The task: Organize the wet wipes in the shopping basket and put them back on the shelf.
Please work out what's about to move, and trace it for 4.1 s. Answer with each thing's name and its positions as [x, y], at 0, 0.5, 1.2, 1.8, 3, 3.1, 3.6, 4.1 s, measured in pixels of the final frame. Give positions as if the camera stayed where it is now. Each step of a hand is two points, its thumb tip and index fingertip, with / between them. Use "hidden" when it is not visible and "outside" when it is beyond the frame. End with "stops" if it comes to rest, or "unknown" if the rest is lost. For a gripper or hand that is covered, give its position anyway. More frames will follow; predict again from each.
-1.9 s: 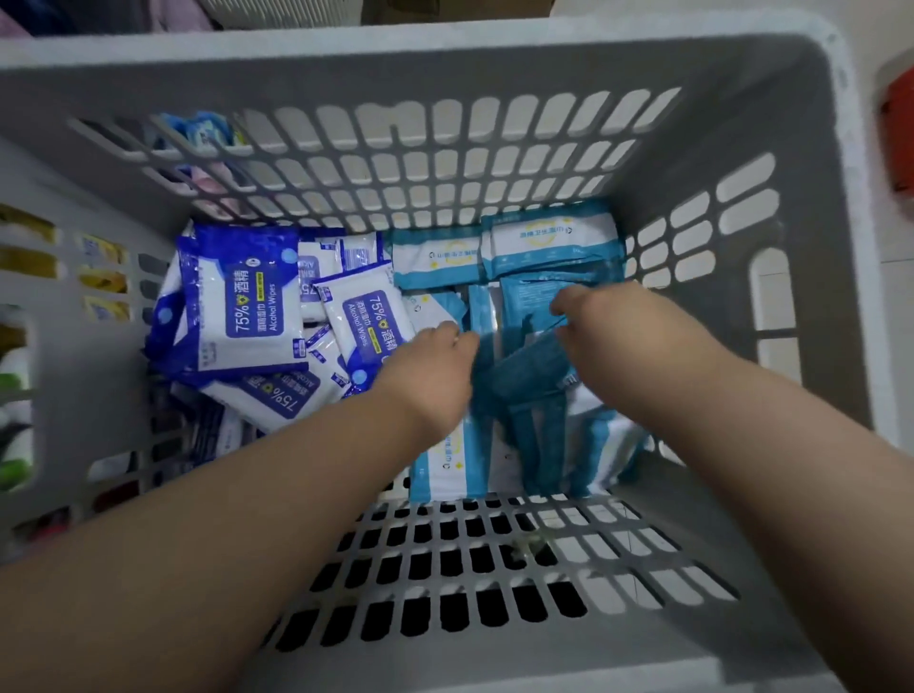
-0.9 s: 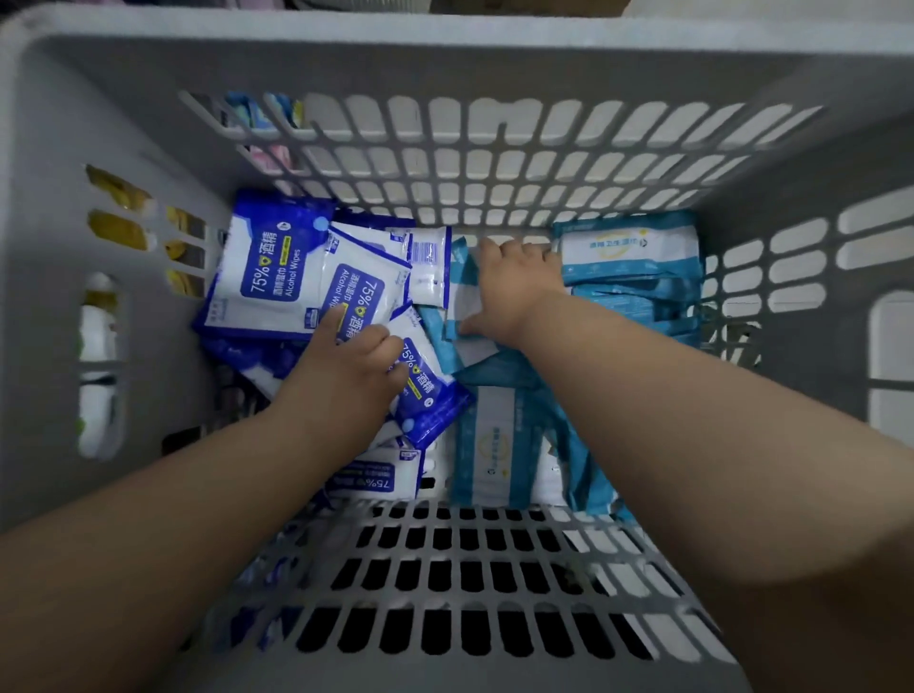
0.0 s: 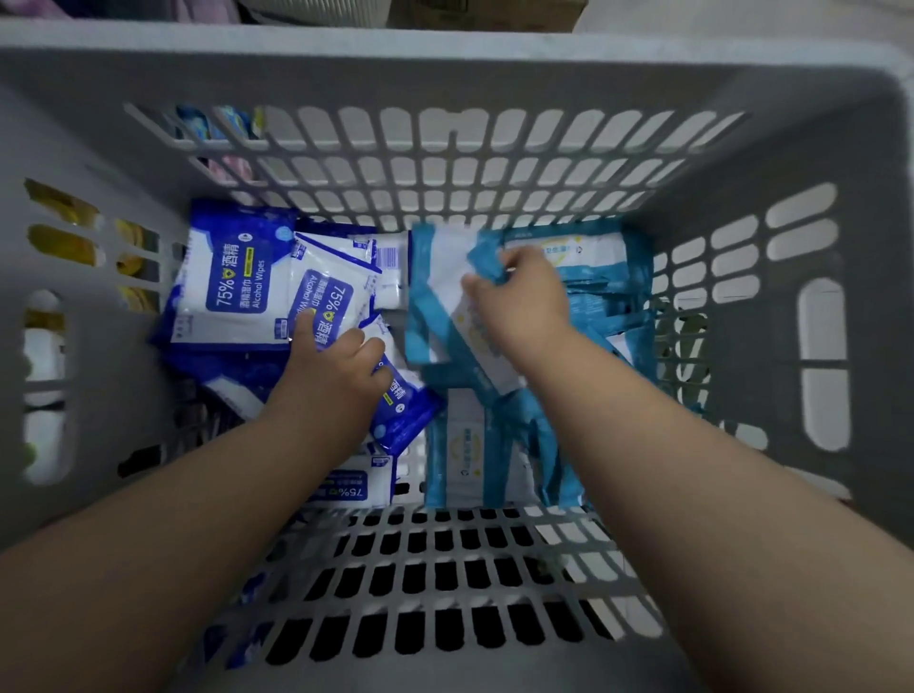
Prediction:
teal wet wipe packs bunch: [457, 303] [644, 309] stops
teal wet wipe pack: [466, 446] [466, 446] [466, 446] [445, 436] [643, 323] stops
left hand: [333, 408]/[353, 384] [366, 399]/[385, 361] [324, 422]/[339, 415] [352, 413]/[360, 401] [479, 397]/[462, 396] [483, 416]/[469, 418] [505, 443]/[502, 437] [463, 343]/[446, 327]
right hand: [469, 265]/[490, 259] [525, 345]/[495, 303] [477, 395]/[460, 360] [468, 419]/[483, 419] [733, 384]/[737, 292] [671, 399]/[638, 333] [600, 411]/[572, 368] [596, 399]/[568, 359]

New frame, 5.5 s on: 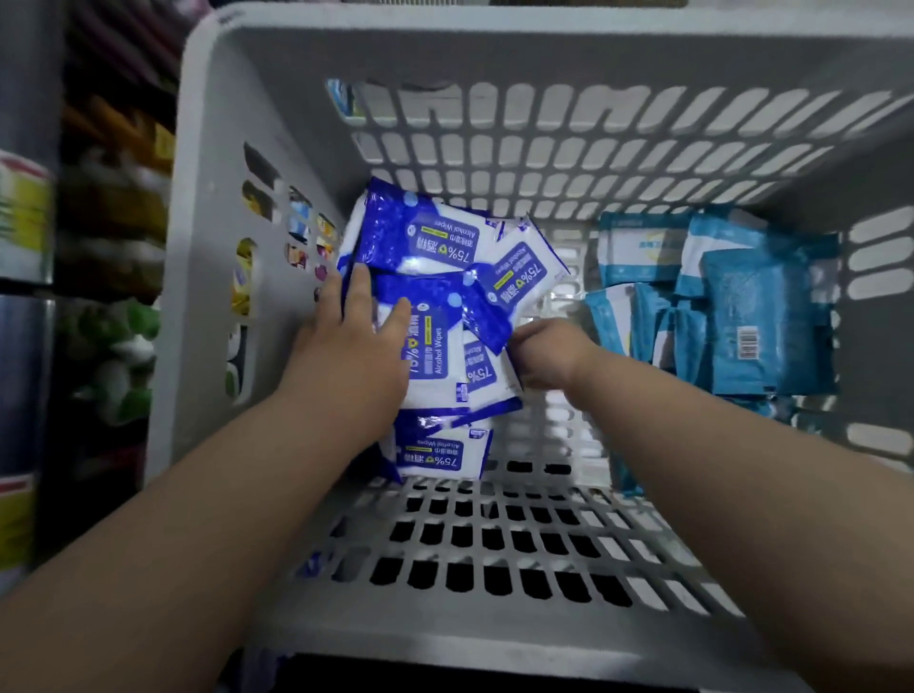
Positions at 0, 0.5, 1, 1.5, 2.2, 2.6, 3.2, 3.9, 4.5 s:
blue alcohol wipe packs bunch: [426, 337] [505, 357] [507, 382] [510, 360] [484, 377] [448, 412] [458, 410] [456, 409] [461, 398]
blue alcohol wipe packs bunch: [517, 274] [550, 274] [574, 298] [587, 282] [568, 361] [512, 375] [512, 240] [418, 241] [445, 227]
left hand: [400, 345]/[401, 281] [409, 379]/[415, 334] [480, 364]/[469, 384] [510, 362]/[500, 354] [465, 379]/[471, 364] [425, 432]/[500, 404] [428, 402]/[467, 372] [421, 392]/[465, 368] [413, 383]/[465, 340]
right hand: [517, 351]/[504, 345] [525, 299]/[539, 312] [560, 319]/[568, 311] [537, 331]/[544, 317] [549, 343]/[514, 324] [535, 355]/[510, 317] [507, 253]/[526, 237] [431, 323]/[433, 225] [516, 282]/[476, 238]

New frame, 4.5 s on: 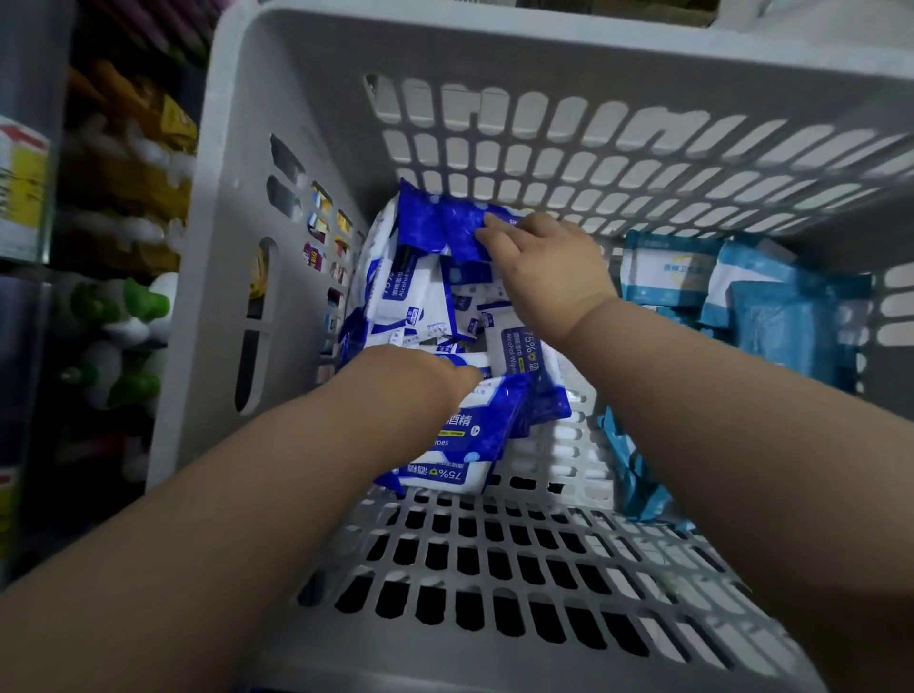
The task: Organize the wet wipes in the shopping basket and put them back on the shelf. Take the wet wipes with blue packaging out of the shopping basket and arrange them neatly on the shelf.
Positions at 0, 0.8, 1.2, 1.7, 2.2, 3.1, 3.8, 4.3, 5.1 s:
blue alcohol wipe packs bunch: [471, 412] [475, 410] [474, 412] [476, 415] [478, 400] outside hidden hidden hidden
blue alcohol wipe packs bunch: [478, 240] [521, 265] [498, 281] [474, 247] [467, 247] hidden hidden hidden hidden
left hand: [426, 395]/[481, 354] [430, 393]/[480, 362] [435, 393]/[482, 362] [424, 407]/[470, 384] [414, 421]/[454, 363] outside unknown
right hand: [536, 296]/[499, 247] [541, 267]/[540, 274] [491, 283]/[508, 288] [457, 239]/[471, 251] [489, 251]/[465, 227] outside/[748, 464] unknown

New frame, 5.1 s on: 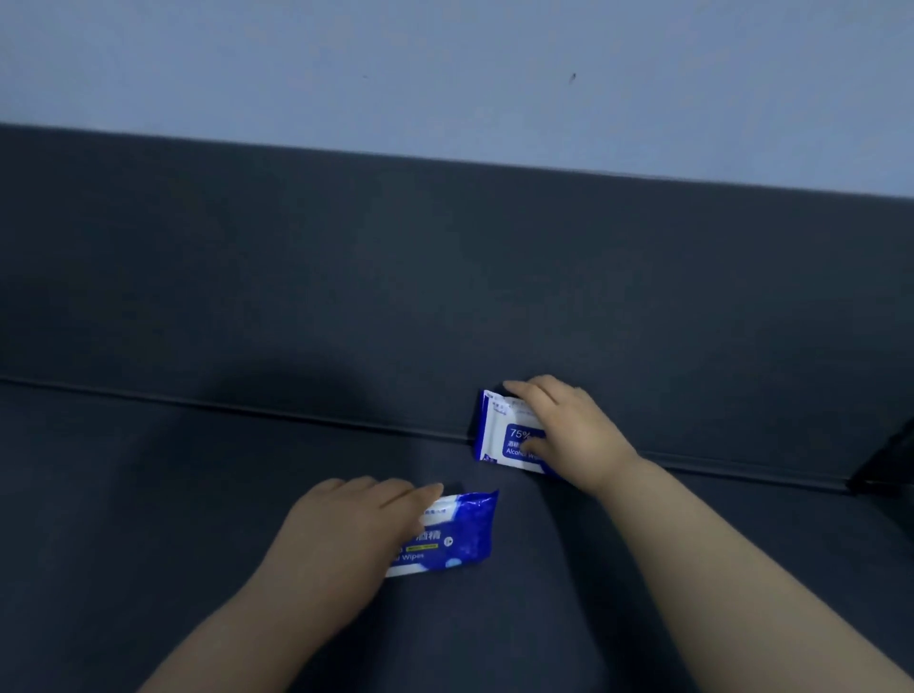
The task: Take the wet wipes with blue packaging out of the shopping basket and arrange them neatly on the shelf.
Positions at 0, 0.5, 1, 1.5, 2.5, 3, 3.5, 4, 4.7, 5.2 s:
blue alcohol wipe packs bunch: [436, 533] [514, 500] [506, 486] [538, 474] [533, 479] [533, 472] [531, 474] [538, 475] [537, 481] [539, 486]
blue alcohol wipe packs bunch: [514, 433] [538, 427] [538, 417] [537, 408] stops
left hand: [410, 531]/[433, 496] [499, 488]/[516, 459] [500, 462]/[436, 420] [532, 458]/[488, 418] [530, 460]/[484, 400] [509, 457]/[480, 403] [539, 547]/[533, 533] [531, 550]/[533, 537] [521, 572]/[512, 547] [512, 595]/[514, 526]
right hand: [526, 441]/[505, 379] [541, 435]/[603, 406] [557, 433]/[596, 409] [585, 442]/[603, 427] [588, 429]/[598, 429] [546, 509]/[548, 465] [558, 521]/[550, 467] [554, 564]/[550, 549] [543, 575]/[546, 566] [513, 552]/[526, 507]

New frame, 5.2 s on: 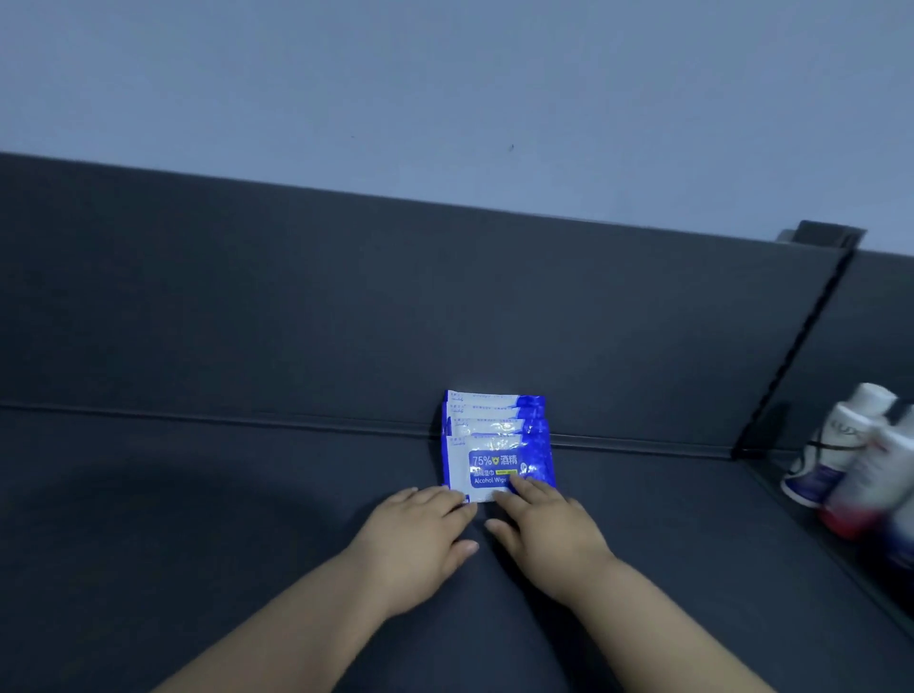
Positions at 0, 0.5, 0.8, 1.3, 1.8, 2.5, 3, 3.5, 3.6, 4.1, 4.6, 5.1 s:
left hand: [484, 537]/[481, 494] [420, 624]/[443, 560] outside outside outside outside outside outside outside outside outside outside
right hand: [482, 509]/[490, 481] [446, 612]/[470, 550] outside outside unknown

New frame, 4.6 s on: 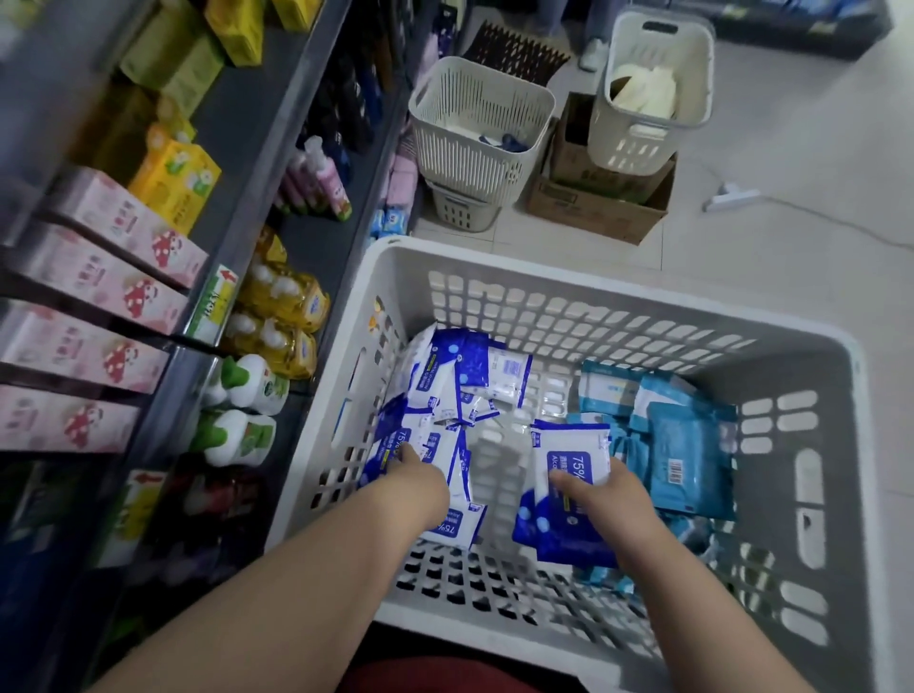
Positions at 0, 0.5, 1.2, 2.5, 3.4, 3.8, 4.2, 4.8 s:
blue alcohol wipe packs bunch: [571, 490] [572, 493] [582, 478] [620, 451] hidden hidden hidden outside
blue alcohol wipe packs bunch: [421, 450] [424, 451] [428, 451] [459, 433] hidden hidden hidden hidden
left hand: [416, 496]/[415, 466] [395, 505]/[408, 464] [395, 489]/[419, 487] [455, 413]/[480, 431] unknown
right hand: [552, 469]/[565, 464] [553, 468]/[566, 462] [568, 452]/[579, 446] [614, 423]/[611, 411] unknown

